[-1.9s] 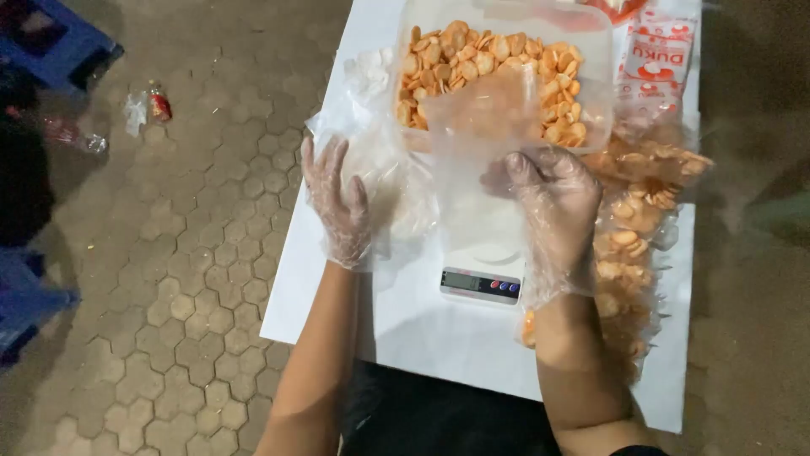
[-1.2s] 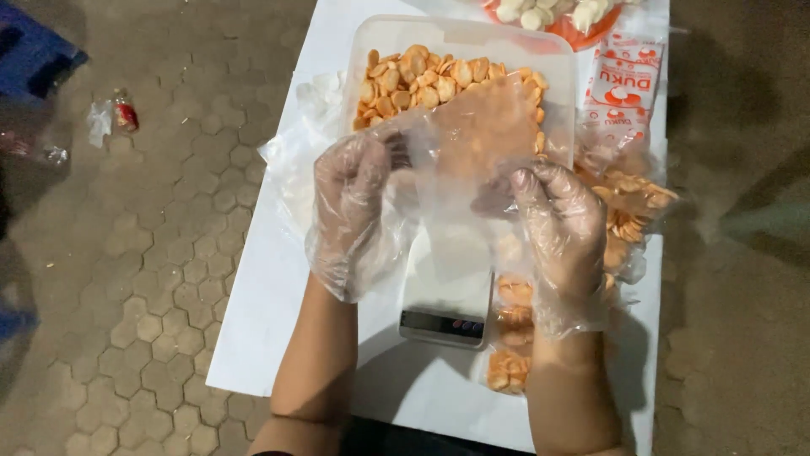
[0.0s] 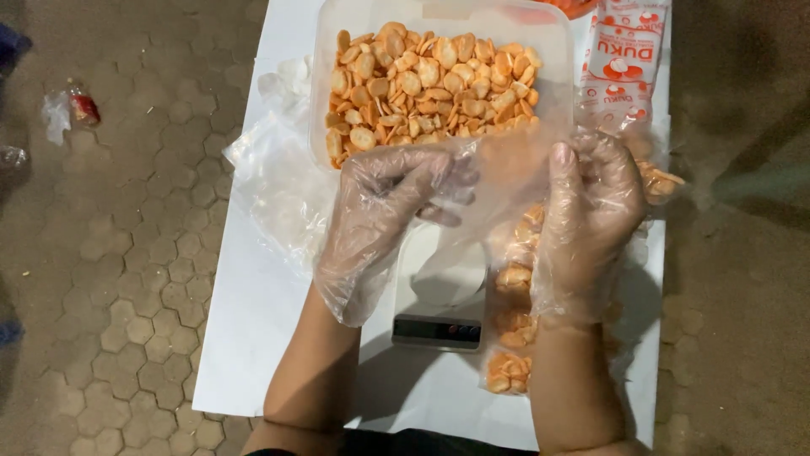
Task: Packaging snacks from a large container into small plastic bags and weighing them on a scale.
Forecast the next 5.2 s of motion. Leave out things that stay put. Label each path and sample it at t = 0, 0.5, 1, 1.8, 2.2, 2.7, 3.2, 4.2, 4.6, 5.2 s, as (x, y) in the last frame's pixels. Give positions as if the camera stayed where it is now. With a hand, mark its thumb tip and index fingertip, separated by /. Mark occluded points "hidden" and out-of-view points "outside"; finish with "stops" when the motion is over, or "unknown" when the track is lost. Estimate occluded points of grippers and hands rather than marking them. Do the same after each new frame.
clear plastic snack bag: (496, 184) (492, 187) (480, 193) (474, 157) (483, 157) (485, 213) (473, 206) (478, 139) (447, 138) (456, 182)
left hand: (442, 161)/(468, 168) (444, 160)/(466, 172) (463, 179)/(481, 185) (226, 148)/(238, 151) (236, 144)/(186, 143) (497, 232)/(509, 202) (463, 193)/(470, 172) (452, 157)/(443, 154) (488, 198)/(474, 202) (454, 181)/(463, 154)
right hand: (564, 151)/(566, 151) (536, 157)/(570, 119) (497, 177)/(502, 182) (609, 151)/(619, 148) (581, 142)/(596, 137) (489, 189)/(520, 164) (513, 187)/(490, 181) (523, 155)/(539, 159) (496, 160)/(517, 159) (491, 196)/(508, 169)

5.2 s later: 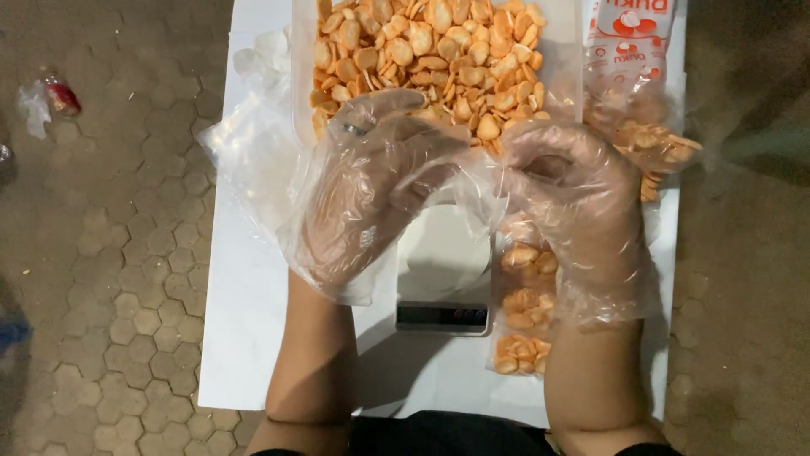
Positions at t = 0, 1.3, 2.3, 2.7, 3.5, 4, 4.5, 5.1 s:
clear plastic snack bag: (456, 165) (433, 164) (373, 124) (371, 122) (371, 120) (358, 119) (368, 107) (335, 89)
handful of orange crackers: hidden hidden hidden (491, 62) (423, 39) (394, 44) hidden hidden
left hand: (453, 163)/(463, 133) (385, 164)/(386, 150) (324, 130)/(329, 112) (314, 127)/(318, 112) (313, 128)/(324, 109) (299, 117)/(306, 100) (306, 108)/(319, 95) (275, 91)/(287, 84)
right hand: (495, 178)/(513, 148) (587, 230)/(534, 123) (433, 98)/(426, 98) (486, 80)/(485, 67) (422, 14)/outside (397, 14)/outside (355, 12)/(350, 1) (668, 337)/(672, 317)

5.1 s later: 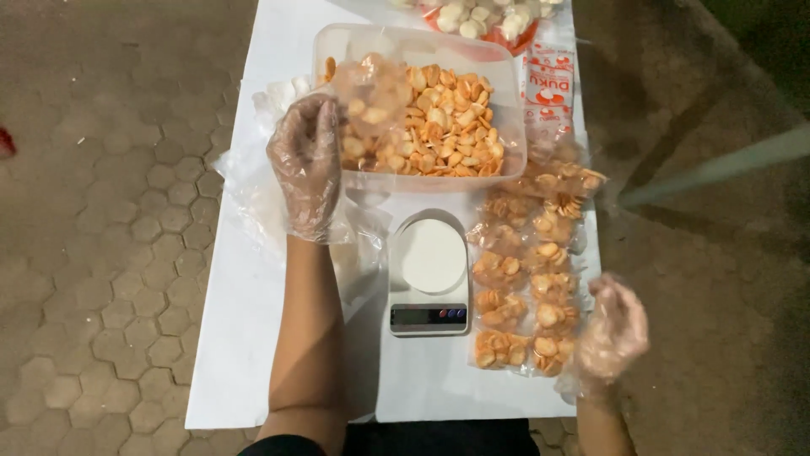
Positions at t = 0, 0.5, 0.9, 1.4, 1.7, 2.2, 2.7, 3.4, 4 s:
clear plastic snack bag: (371, 108) (389, 112) (462, 142) (478, 162) (451, 150) (367, 103) (350, 102) (411, 95) (417, 102)
handful of orange crackers: hidden hidden hidden hidden hidden hidden hidden (469, 98) (455, 63)
left hand: (328, 106)/(335, 103) (351, 121)/(355, 122) (424, 140)/(426, 135) (442, 165)/(439, 160) (410, 151)/(413, 149) (326, 114)/(331, 109) (303, 96)/(304, 93) (374, 112)/(374, 102) (375, 116)/(377, 104)
right hand: (606, 296)/(606, 284) (613, 342)/(603, 334) (621, 336)/(607, 334) (618, 332)/(608, 328) (621, 331)/(609, 331) (637, 246)/(635, 245) (423, 152)/(417, 119) (453, 105)/(457, 84) (469, 74)/(458, 22)

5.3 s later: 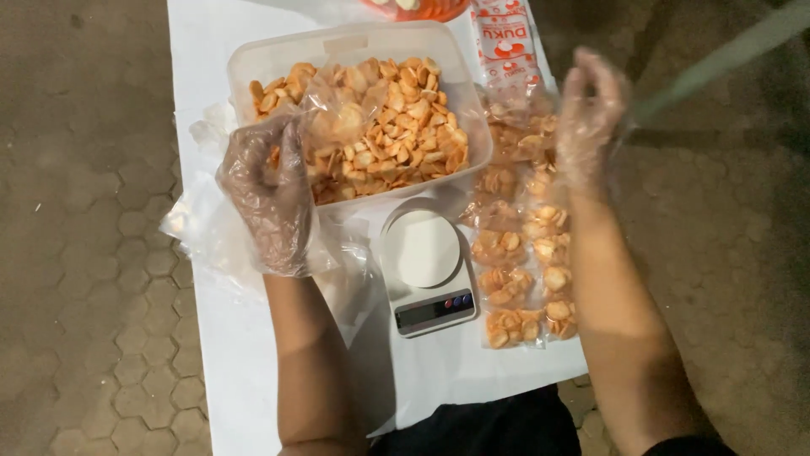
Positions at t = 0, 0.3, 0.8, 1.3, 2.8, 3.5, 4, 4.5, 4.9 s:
clear plastic snack bag: (342, 111) (338, 109) (329, 110) (323, 112) (319, 117) (326, 123) (325, 119) (332, 120) (333, 117)
left hand: (292, 118)/(296, 117) (295, 123)/(296, 128) (279, 129)/(282, 118) (280, 127)/(281, 120) (274, 135)/(283, 126) (283, 126)/(284, 124) (279, 125)/(281, 128) (283, 128)/(285, 130) (287, 130)/(287, 128)
right hand: (576, 72)/(580, 54) (528, 116)/(536, 100) (415, 103)/(411, 96) (379, 149)/(371, 113) (356, 76)/(348, 58) (399, 174)/(389, 129) (403, 146)/(397, 138) (401, 58)/(403, 41) (351, 183)/(329, 119)

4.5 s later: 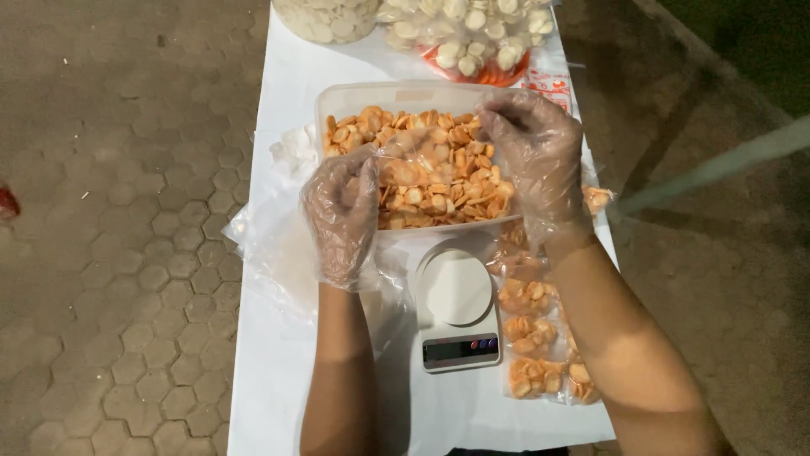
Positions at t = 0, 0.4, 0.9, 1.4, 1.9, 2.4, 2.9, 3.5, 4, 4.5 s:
clear plastic snack bag: (415, 157) (415, 155) (448, 149) (455, 159) (413, 151) (422, 153) (436, 151) (427, 151) (431, 152) (420, 158)
handful of orange crackers: hidden hidden hidden hidden hidden hidden (487, 104) (448, 120) (456, 116) hidden
left hand: (374, 157)/(373, 159) (374, 160)/(374, 157) (360, 159)/(366, 136) (420, 195)/(381, 135) (413, 188)/(412, 183) (414, 191)/(405, 175) (410, 189)/(396, 168) (404, 187)/(391, 172) (407, 185)/(394, 184) (401, 181)/(399, 175)
right hand: (482, 115)/(486, 102) (429, 211)/(420, 156) (528, 128)/(504, 79) (473, 113)/(470, 106) (463, 145)/(435, 106) (488, 214)/(471, 198) (483, 101)/(494, 91) (456, 119)/(454, 103) (470, 117)/(472, 93) (455, 182)/(430, 153)

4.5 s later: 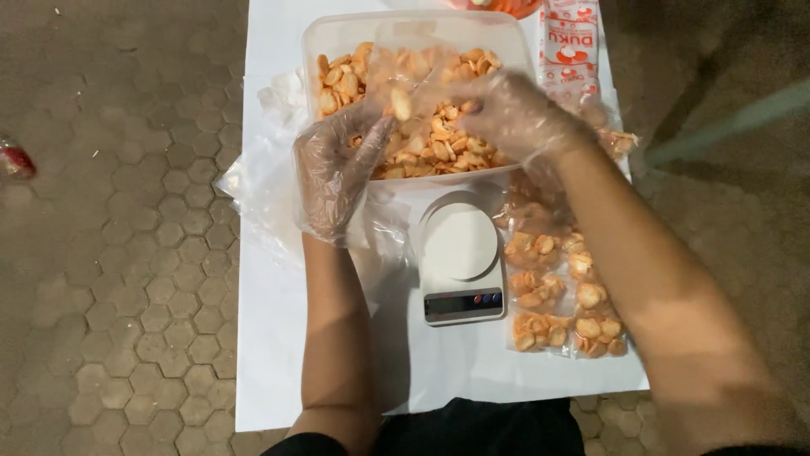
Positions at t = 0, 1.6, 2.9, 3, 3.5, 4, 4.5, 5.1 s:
clear plastic snack bag: (411, 91) (419, 83) (492, 212) (493, 211) (517, 259) (481, 250) (466, 228) (466, 228)
left hand: (390, 118)/(389, 112) (389, 121)/(385, 107) (552, 261)/(529, 252) (565, 266)/(542, 249) (551, 325)/(540, 328) (492, 282)/(498, 279) (464, 226)/(473, 215) (417, 210)/(430, 194)
right hand: (456, 122)/(427, 88) (458, 84)/(460, 17) (565, 290)/(566, 224) (557, 285)/(553, 253) (540, 317)/(550, 274) (531, 292)/(531, 274) (668, 205)/(667, 199) (638, 203)/(637, 203)

